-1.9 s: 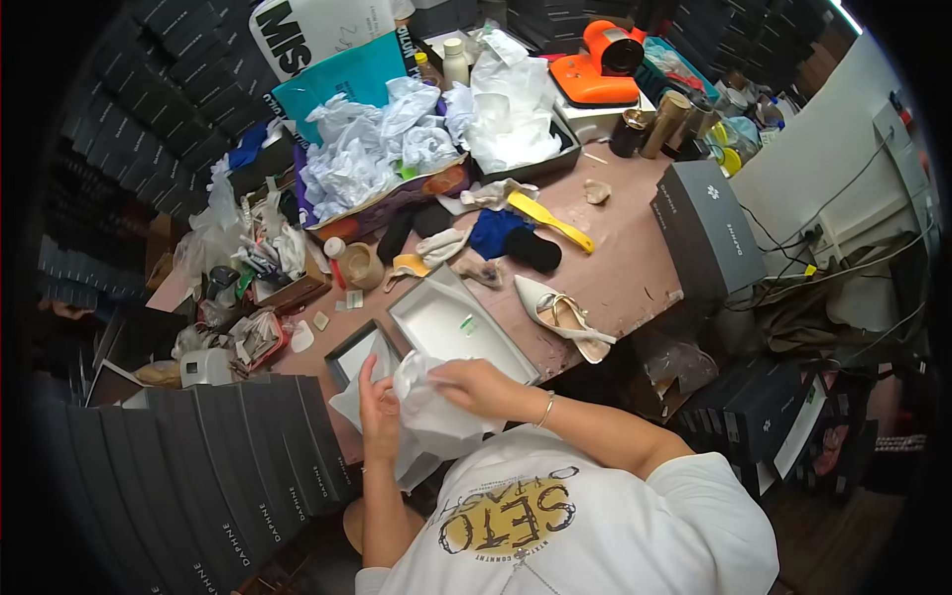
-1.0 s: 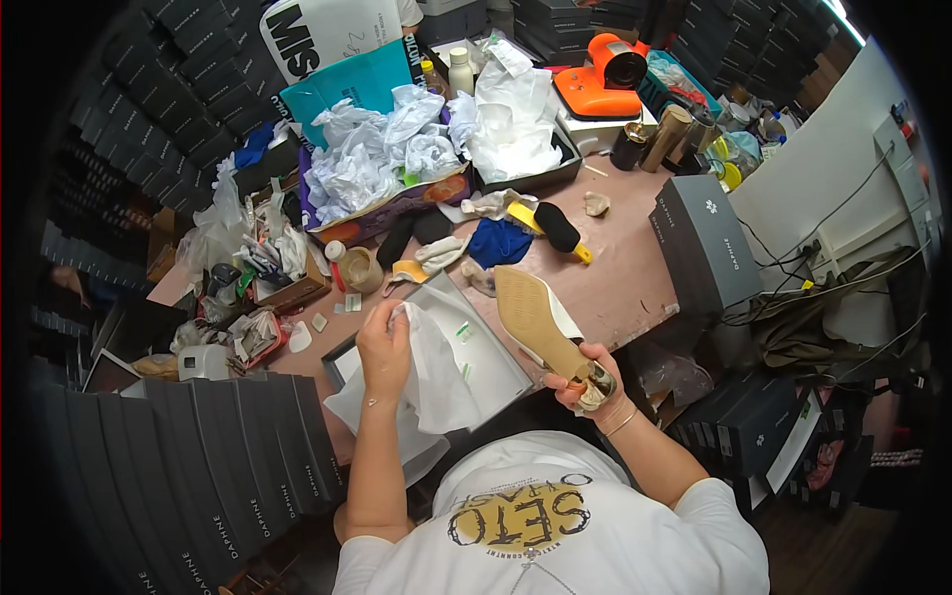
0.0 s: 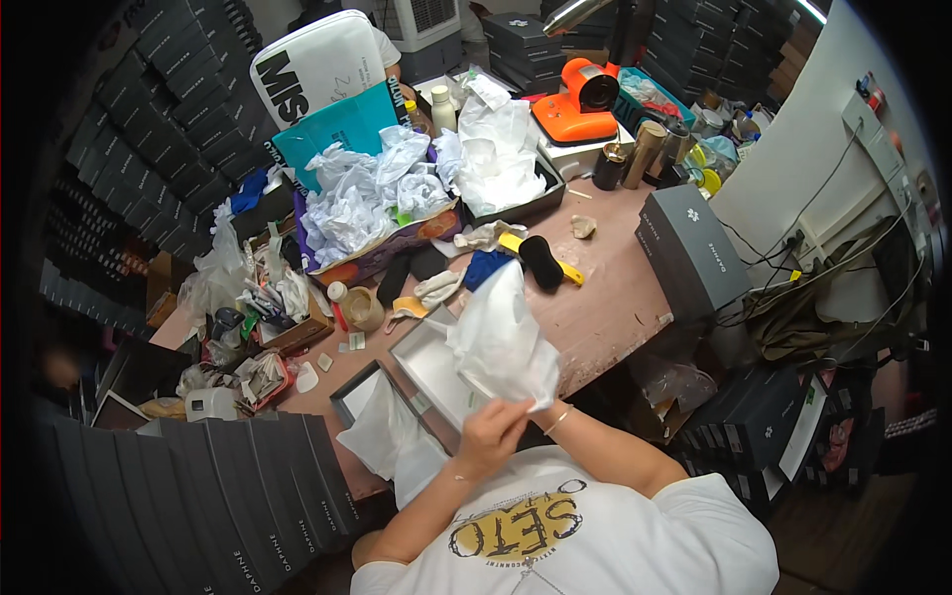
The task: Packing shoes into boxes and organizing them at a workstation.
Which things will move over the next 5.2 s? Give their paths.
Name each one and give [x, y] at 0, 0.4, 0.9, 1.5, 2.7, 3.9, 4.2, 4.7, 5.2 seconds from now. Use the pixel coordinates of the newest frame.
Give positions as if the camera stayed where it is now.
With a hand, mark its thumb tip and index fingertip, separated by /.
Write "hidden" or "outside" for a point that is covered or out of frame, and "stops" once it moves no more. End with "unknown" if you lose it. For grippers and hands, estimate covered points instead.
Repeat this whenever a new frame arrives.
white fabric shoe bag: [503, 339] [587, 343] [549, 334] [549, 334] [549, 334] [573, 332] [564, 349] [457, 350] [444, 376]
shoe in white fabric bag: [390, 436] [390, 436] [340, 453] [339, 477] [426, 381] [442, 375] [442, 375] hidden hidden
left hand: [523, 416]/[530, 401] [562, 462]/[561, 419] [371, 467]/[361, 446] [435, 469]/[428, 459] [478, 357]/[474, 327] [514, 332]/[533, 339] [565, 389]/[553, 350] [452, 357]/[455, 349] [428, 421]/[404, 420]
right hand: [489, 373]/[480, 363] [567, 352]/[569, 332] [431, 466]/[401, 431] [436, 493]/[423, 501] [497, 431]/[481, 404] [600, 299]/[587, 299] [616, 456]/[594, 456] [491, 375]/[488, 344] [486, 387]/[470, 352]

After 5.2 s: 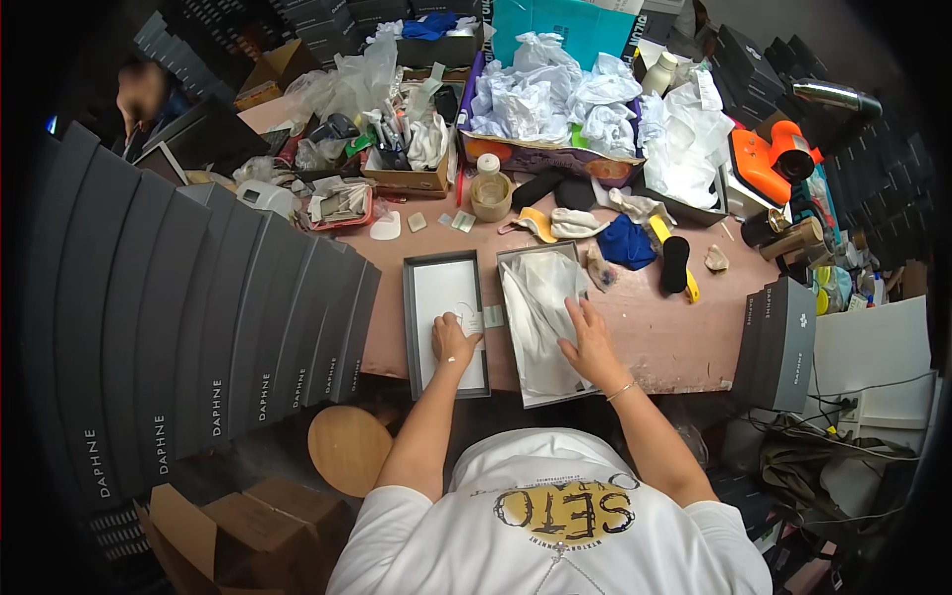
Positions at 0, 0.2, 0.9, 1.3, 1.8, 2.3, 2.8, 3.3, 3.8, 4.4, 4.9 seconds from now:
grey shoebox base: [550, 324] [550, 324] [550, 324] [550, 324] [550, 324] [545, 332] [781, 355] hidden hidden hidden hidden
grey DAPHNE shoebox lid: [446, 323] [446, 323] [446, 323] [431, 322] [563, 318] [544, 321] [807, 358] hidden hidden [824, 353] [824, 353]
white paper tags: [466, 323] [460, 322] [535, 311] [535, 311] hidden hidden hidden hidden hidden hidden hidden
grey DAPHNE shoebox lid: hidden hidden hidden hidden hidden hidden hidden hidden hidden [521, 337] [554, 322]
left hand: [477, 335]/[454, 320] [466, 327]/[453, 322] [490, 320]/[485, 309] [497, 333]/[470, 311] [505, 374]/[516, 369] [521, 347]/[521, 342] [635, 404]/[639, 374] [515, 404]/[499, 365] [402, 426]/[371, 389] [464, 351]/[484, 350] [516, 339]/[504, 330]
right hand: [564, 341]/[573, 301] [584, 356]/[598, 320] [587, 377]/[596, 347] [583, 358]/[596, 325] [595, 334]/[600, 314] [570, 337]/[583, 315] [827, 380]/[826, 376] [485, 305]/[91, 205] [122, 441]/[110, 470] [560, 422]/[553, 372] [594, 325]/[585, 327]

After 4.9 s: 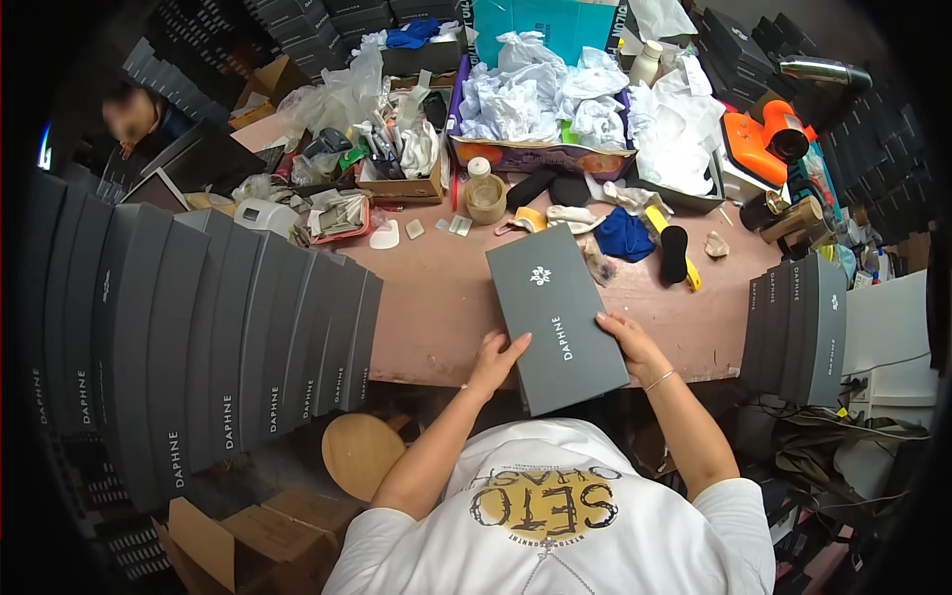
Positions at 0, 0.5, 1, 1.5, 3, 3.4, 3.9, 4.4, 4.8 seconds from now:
grey DAPHNE shoebox lid: [556, 318] [414, 333] stops
white fabric shoe bag: hidden [548, 343] [547, 350] [636, 351] [513, 347] [512, 348] [491, 321] [496, 341] [462, 333]
left hand: [520, 337]/[509, 329] [498, 326]/[495, 291] [534, 341]/[532, 328] [559, 330]/[559, 321] [464, 317]/[513, 304] [449, 298]/[501, 286] [437, 292]/[490, 280] [449, 315]/[482, 302] [428, 310]/[454, 297]
right hand: [596, 319]/[588, 321] [570, 329]/[569, 301] [557, 313]/[557, 296] [668, 341]/[646, 317] [542, 325]/[545, 313] [536, 303]/[540, 300] [537, 349]/[532, 341] [541, 353]/[544, 351] [548, 360]/[553, 360]

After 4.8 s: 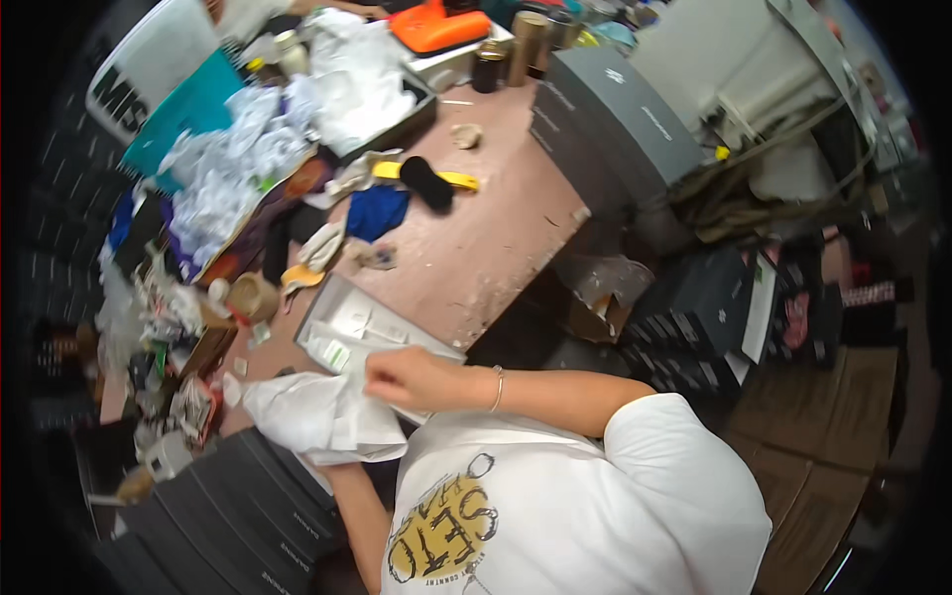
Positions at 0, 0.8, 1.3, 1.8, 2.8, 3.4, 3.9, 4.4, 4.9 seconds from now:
white fabric shoe bag: [327, 414] [347, 387] [347, 378] [311, 365] [254, 429] stops
white slingback shoe: hidden hidden hidden [391, 349] [337, 409] [333, 406] [363, 412] [357, 418] [361, 403]
crumpled paper stuffing wad: hidden hidden hidden hidden [359, 391] [339, 310] stops
left hand: [290, 422]/[299, 392] [303, 398]/[317, 371] [298, 413]/[309, 374] [215, 419]/[225, 391] [389, 432]/[356, 400] [379, 420]/[361, 400] [311, 392]/[323, 374] [311, 392]/[320, 377] [308, 366]/[316, 347]
right hand: [371, 394]/[379, 388] [399, 375]/[405, 367] [402, 403]/[395, 403] [403, 350]/[395, 320] [360, 413]/[336, 386] [331, 422]/[333, 399] [341, 444]/[357, 415] [366, 445]/[359, 430] [353, 412]/[354, 397]

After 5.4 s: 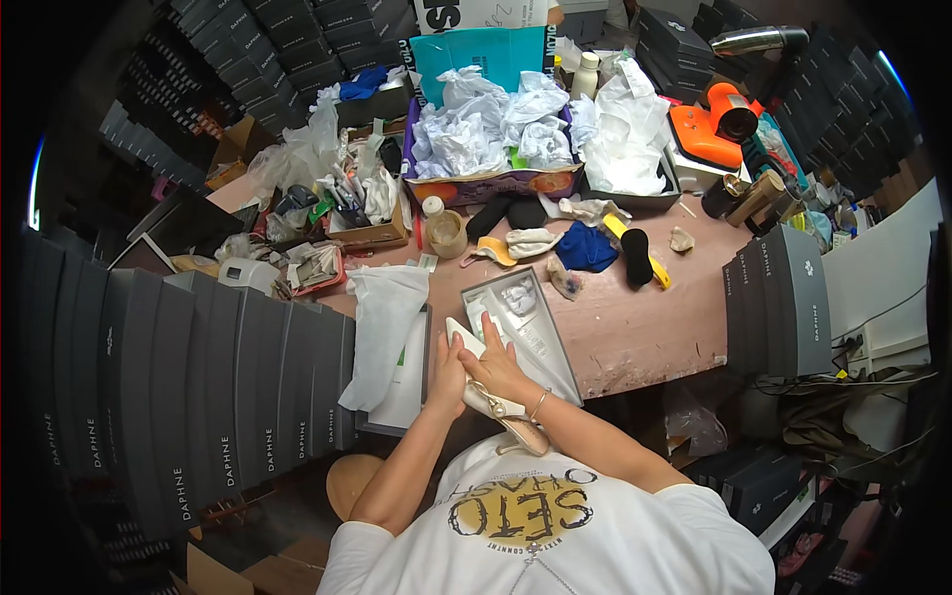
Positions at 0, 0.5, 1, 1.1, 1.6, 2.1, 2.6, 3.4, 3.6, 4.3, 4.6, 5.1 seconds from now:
white slingback shoe: [488, 384] [471, 390] [456, 380] [466, 381] [456, 379] [484, 370] [466, 366] [376, 320] stops
white fabric shoe bag: [540, 357] [540, 357] [540, 357] [540, 357] [540, 357] hidden hidden [473, 351] [453, 357] [448, 409] [421, 319] [499, 329]
white slingback shoe: hidden hidden hidden hidden hidden hidden hidden hidden hidden hidden [591, 307] [563, 356]
crumpled paper stuffing wad: [518, 299] [518, 299] [519, 298] [523, 290] [501, 340] [496, 370] [480, 356] hidden hidden hidden hidden hidden
crumpled paper stuffing wad: hidden hidden hidden hidden hidden hidden hidden hidden hidden hidden [598, 321] [557, 367]
left hand: [454, 334]/[463, 329] [438, 342]/[460, 332] [463, 393]/[468, 379] [469, 400]/[461, 380] [484, 405]/[472, 380] [501, 403]/[498, 373] [486, 390]/[479, 367] [493, 396]/[476, 368] [445, 391]/[449, 382] [394, 378]/[421, 369] [388, 348]/[404, 335] [526, 359]/[521, 332]
right hand: [461, 347]/[462, 360] [465, 408]/[469, 399] [515, 304]/[512, 301] [515, 296]/[515, 293] [499, 356]/[498, 331] [497, 379]/[500, 362] [478, 358]/[494, 351] [488, 375]/[493, 349] [493, 343]/[492, 316] [518, 406]/[512, 370] [604, 338]/[607, 328] [580, 362]/[580, 331]

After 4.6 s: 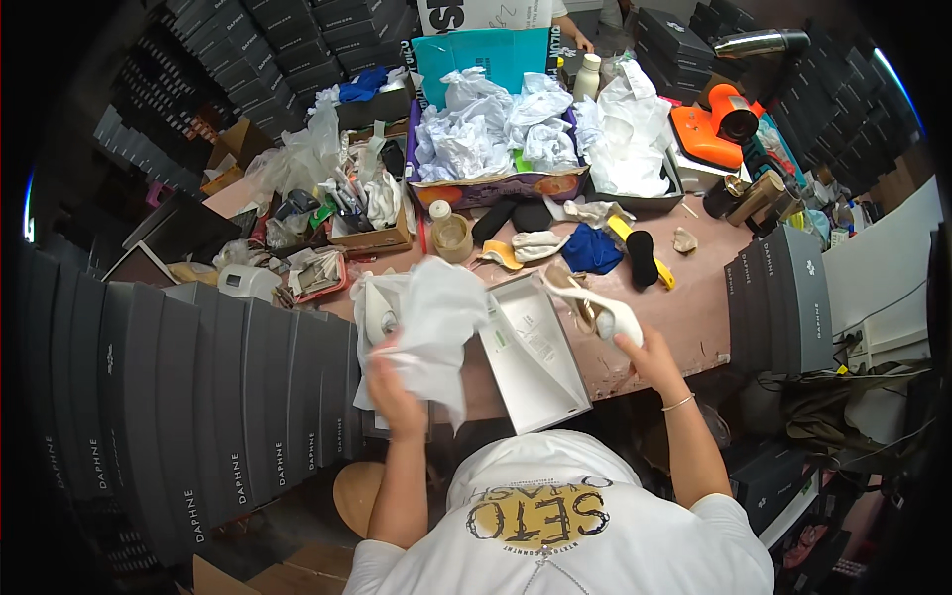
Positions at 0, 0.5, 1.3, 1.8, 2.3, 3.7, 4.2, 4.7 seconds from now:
white fabric shoe bag: [436, 330] [516, 340] stops
white slingback shoe: [598, 309] [574, 360] [482, 371] [488, 373] [477, 396] [484, 393] [438, 381] [486, 374]
crumpled paper stuffing wad: [605, 323] [568, 371] hidden hidden hidden hidden hidden [557, 340]
left hand: [398, 358]/[413, 344] [537, 364]/[530, 337] [495, 400]/[494, 372] [460, 374]/[500, 362] [439, 345]/[457, 346] [453, 347]/[468, 334] [442, 386]/[475, 385] [491, 393]/[503, 379]
right hand: [613, 340]/[614, 330] [591, 365]/[590, 334] [527, 359]/[527, 348] [462, 371]/[472, 366] [438, 386]/[462, 389] [484, 418]/[481, 402] [543, 386]/[534, 368] [553, 362]/[563, 340]

